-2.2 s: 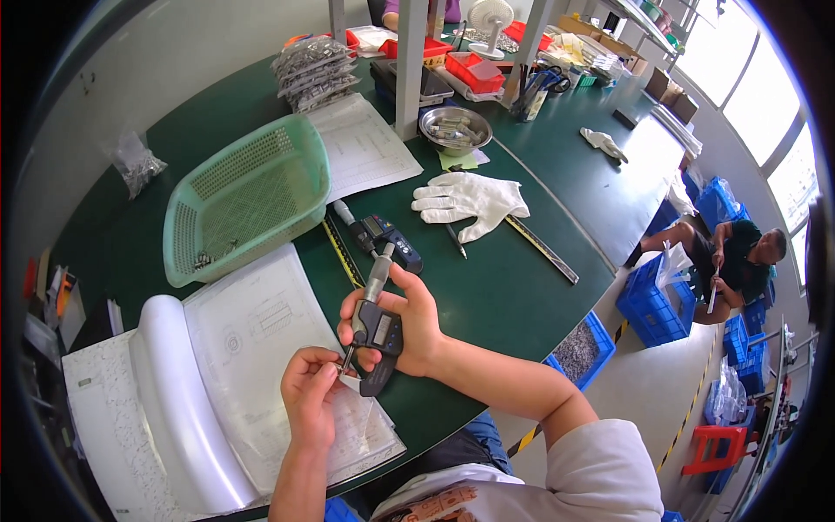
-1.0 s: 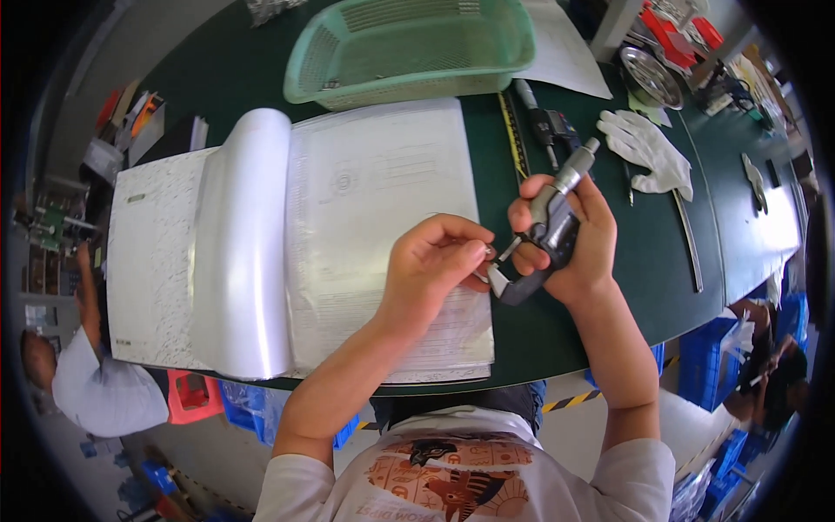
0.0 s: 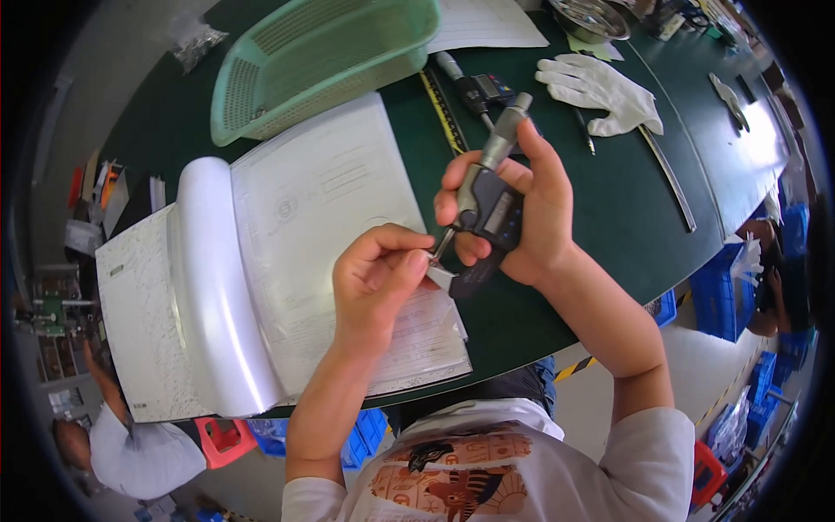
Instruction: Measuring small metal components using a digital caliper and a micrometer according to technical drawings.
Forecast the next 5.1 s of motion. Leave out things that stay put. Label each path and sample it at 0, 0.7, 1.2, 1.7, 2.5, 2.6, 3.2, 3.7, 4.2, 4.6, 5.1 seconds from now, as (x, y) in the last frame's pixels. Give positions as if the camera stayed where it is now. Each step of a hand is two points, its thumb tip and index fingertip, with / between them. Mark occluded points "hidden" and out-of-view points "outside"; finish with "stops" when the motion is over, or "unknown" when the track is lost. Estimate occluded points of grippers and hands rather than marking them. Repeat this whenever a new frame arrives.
grey digital micrometer: (488, 204) (498, 202) (485, 219) (462, 229) (457, 226) (459, 228) (471, 216) (493, 201) (491, 208) (496, 205) (484, 212)
handful of small metal parts: hidden hidden hidden hidden (250, 98) (246, 98) (368, 195) (390, 234) (415, 239) (422, 250) (425, 276)
left hand: (421, 256)/(428, 242) (432, 248)/(434, 229) (231, 149)/(228, 134) (293, 118)/(267, 112) (263, 86)/(261, 86) (252, 76)/(251, 79) (358, 174)/(373, 156) (406, 221)/(410, 204) (404, 244)/(413, 225) (406, 248)/(417, 239) (419, 266)/(423, 267)
right hand: (529, 121)/(452, 179) (532, 124)/(468, 171) (518, 140)/(456, 192) (495, 148)/(431, 210) (490, 143)/(427, 207) (490, 143)/(427, 209) (503, 136)/(438, 194) (537, 123)/(467, 172) (527, 131)/(459, 178) (535, 130)/(464, 174) (508, 136)/(444, 190)

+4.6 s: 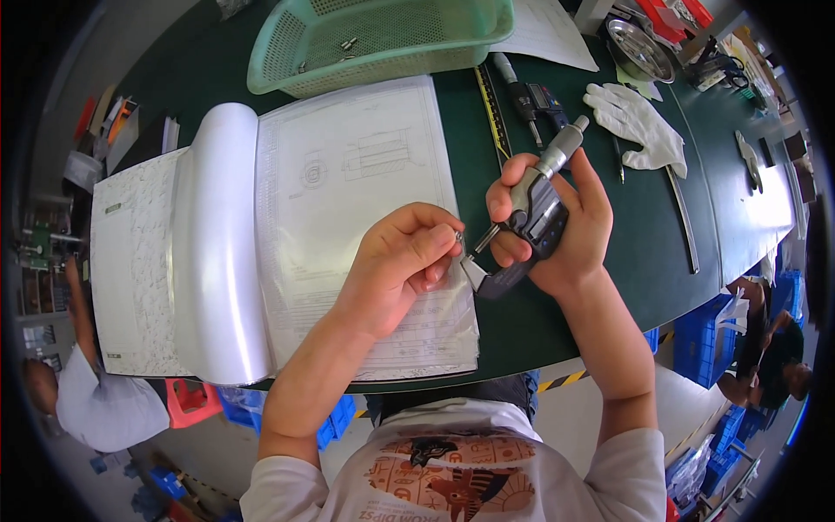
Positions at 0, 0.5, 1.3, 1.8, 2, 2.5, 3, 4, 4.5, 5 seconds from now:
grey digital micrometer: (536, 210) (524, 214) (511, 213) (514, 214) (514, 218) (534, 200) (541, 211) (527, 220) stops
handful of small metal parts: (458, 239) (453, 265) (446, 258) (449, 260) (450, 260) (463, 240) (464, 260) (451, 270) (448, 267) (446, 274)
left hand: (443, 233)/(453, 227) (451, 254)/(452, 256) (444, 249)/(438, 254) (443, 251)/(442, 255) (442, 254)/(445, 254) (453, 233)/(464, 235) (476, 269)/(480, 257) (468, 284)/(472, 268) (468, 280)/(472, 266) (477, 286)/(478, 272)
right hand: (583, 148)/(515, 173) (558, 147)/(491, 185) (547, 146)/(482, 188) (548, 144)/(478, 192) (560, 147)/(483, 193) (580, 134)/(507, 171) (573, 145)/(510, 183) (561, 144)/(488, 196) (554, 147)/(485, 195) (561, 144)/(496, 201)

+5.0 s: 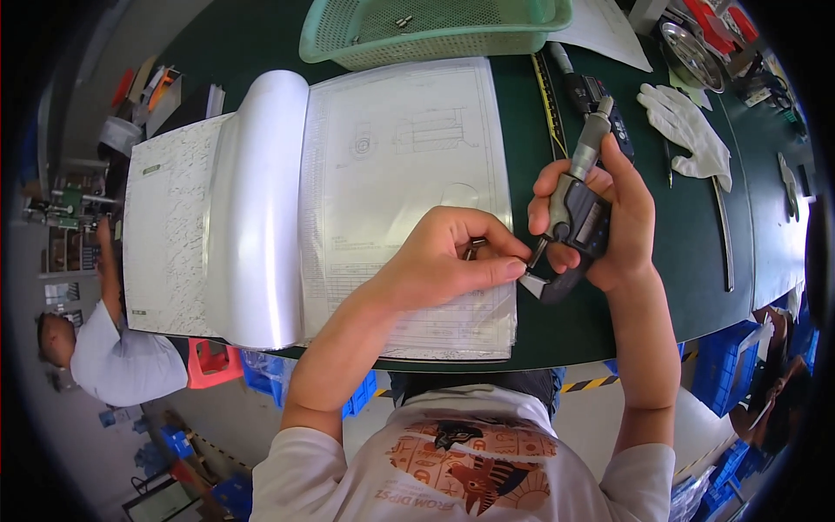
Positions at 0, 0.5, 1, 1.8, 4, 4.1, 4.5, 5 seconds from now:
handful of small metal parts: (491, 256) (485, 247) (491, 241) (495, 234) (488, 238) (491, 236) (510, 242) (503, 238)
left hand: (520, 271)/(522, 257) (505, 262)/(509, 248) (517, 249)/(519, 241) (518, 248)/(523, 242) (496, 242)/(503, 234) (492, 238)/(503, 227) (478, 211)/(497, 193) (495, 211)/(518, 208)
right hand: (614, 137)/(547, 186) (609, 131)/(529, 185) (639, 150)/(533, 154) (627, 152)/(549, 172) (613, 136)/(539, 171) (613, 136)/(539, 171) (624, 141)/(549, 168) (619, 143)/(540, 178)

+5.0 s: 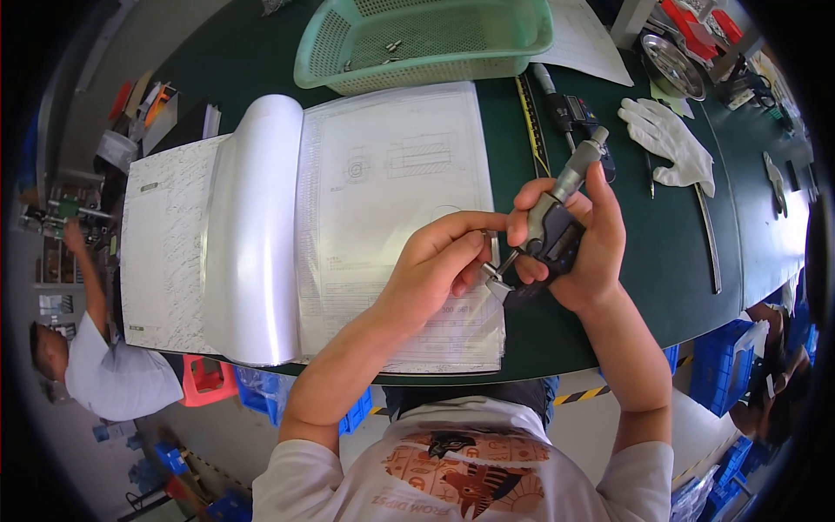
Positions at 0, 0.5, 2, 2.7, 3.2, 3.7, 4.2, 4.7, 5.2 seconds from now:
handful of small metal parts: (492, 258) (499, 269) (492, 251) (486, 254) (474, 253) (495, 263) (487, 253) (466, 239) (463, 226)
left hand: (484, 233)/(506, 229) (496, 244)/(504, 239) (477, 244)/(496, 232) (485, 252)/(498, 239) (466, 236)/(489, 219) (486, 234)/(498, 242) (499, 257)/(506, 242) (457, 227)/(470, 206) (454, 213)/(459, 201)
right hand: (601, 163)/(526, 201) (598, 169)/(523, 199) (605, 168)/(538, 180) (602, 162)/(532, 186) (607, 156)/(534, 190) (611, 166)/(540, 194) (607, 158)/(531, 190) (613, 163)/(536, 196) (612, 167)/(541, 195)

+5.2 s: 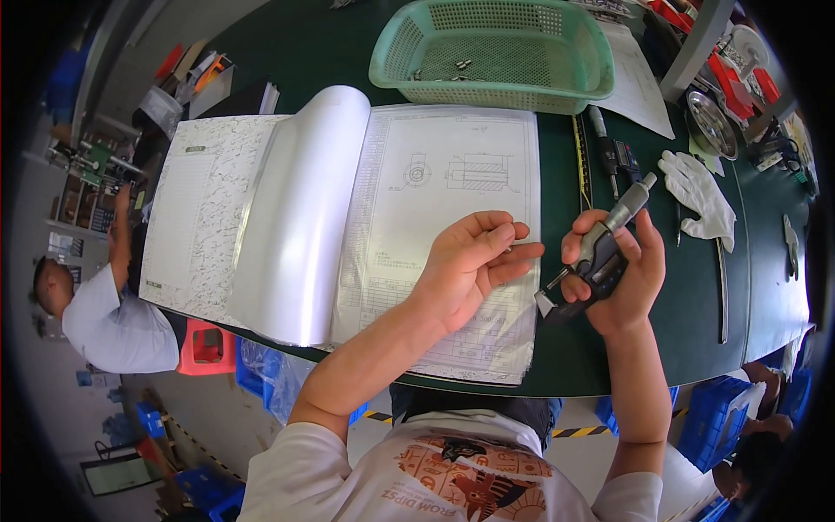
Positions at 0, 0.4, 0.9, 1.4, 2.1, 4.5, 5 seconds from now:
handful of small metal parts: (509, 244) (500, 236) (523, 263) (534, 273) (528, 276) stops
left hand: (503, 230)/(508, 221) (503, 234)/(514, 214) (514, 242)/(523, 240) (526, 262)/(534, 257) (532, 276)/(535, 267) (539, 270)/(528, 278) (530, 273)/(529, 271)

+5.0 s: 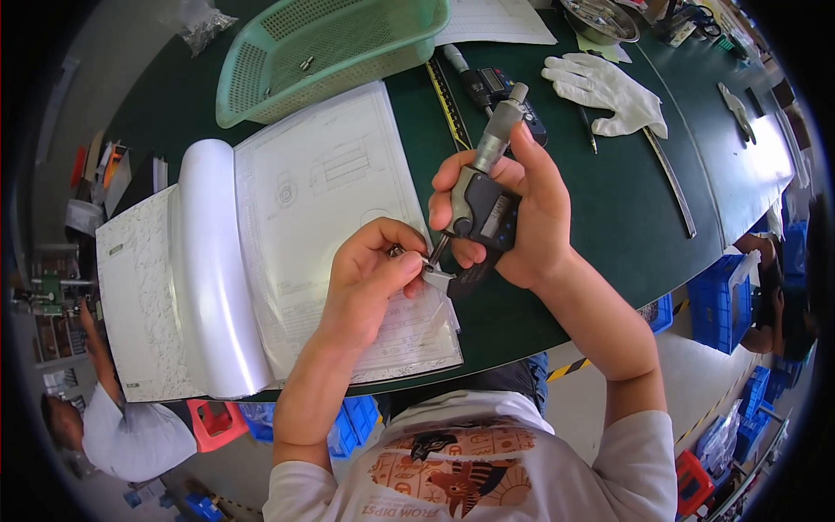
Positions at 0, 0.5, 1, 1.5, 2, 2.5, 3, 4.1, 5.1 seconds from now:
grey digital micrometer: (483, 206) (485, 204) (485, 205) (482, 204) (488, 205) (488, 206) (489, 207) (504, 194) (496, 204)
left hand: (415, 252)/(418, 249) (419, 254)/(421, 244) (417, 257)/(420, 243) (415, 251)/(417, 241) (416, 255)/(418, 241) (422, 257)/(422, 244) (417, 255)/(425, 238) (434, 241)/(440, 236) (426, 251)/(432, 249)
right hand: (524, 123)/(444, 181) (523, 122)/(449, 172) (521, 121)/(446, 181) (518, 127)/(440, 174) (530, 127)/(446, 176) (528, 124)/(446, 177) (527, 122)/(453, 179) (550, 116)/(471, 165) (533, 127)/(456, 171)

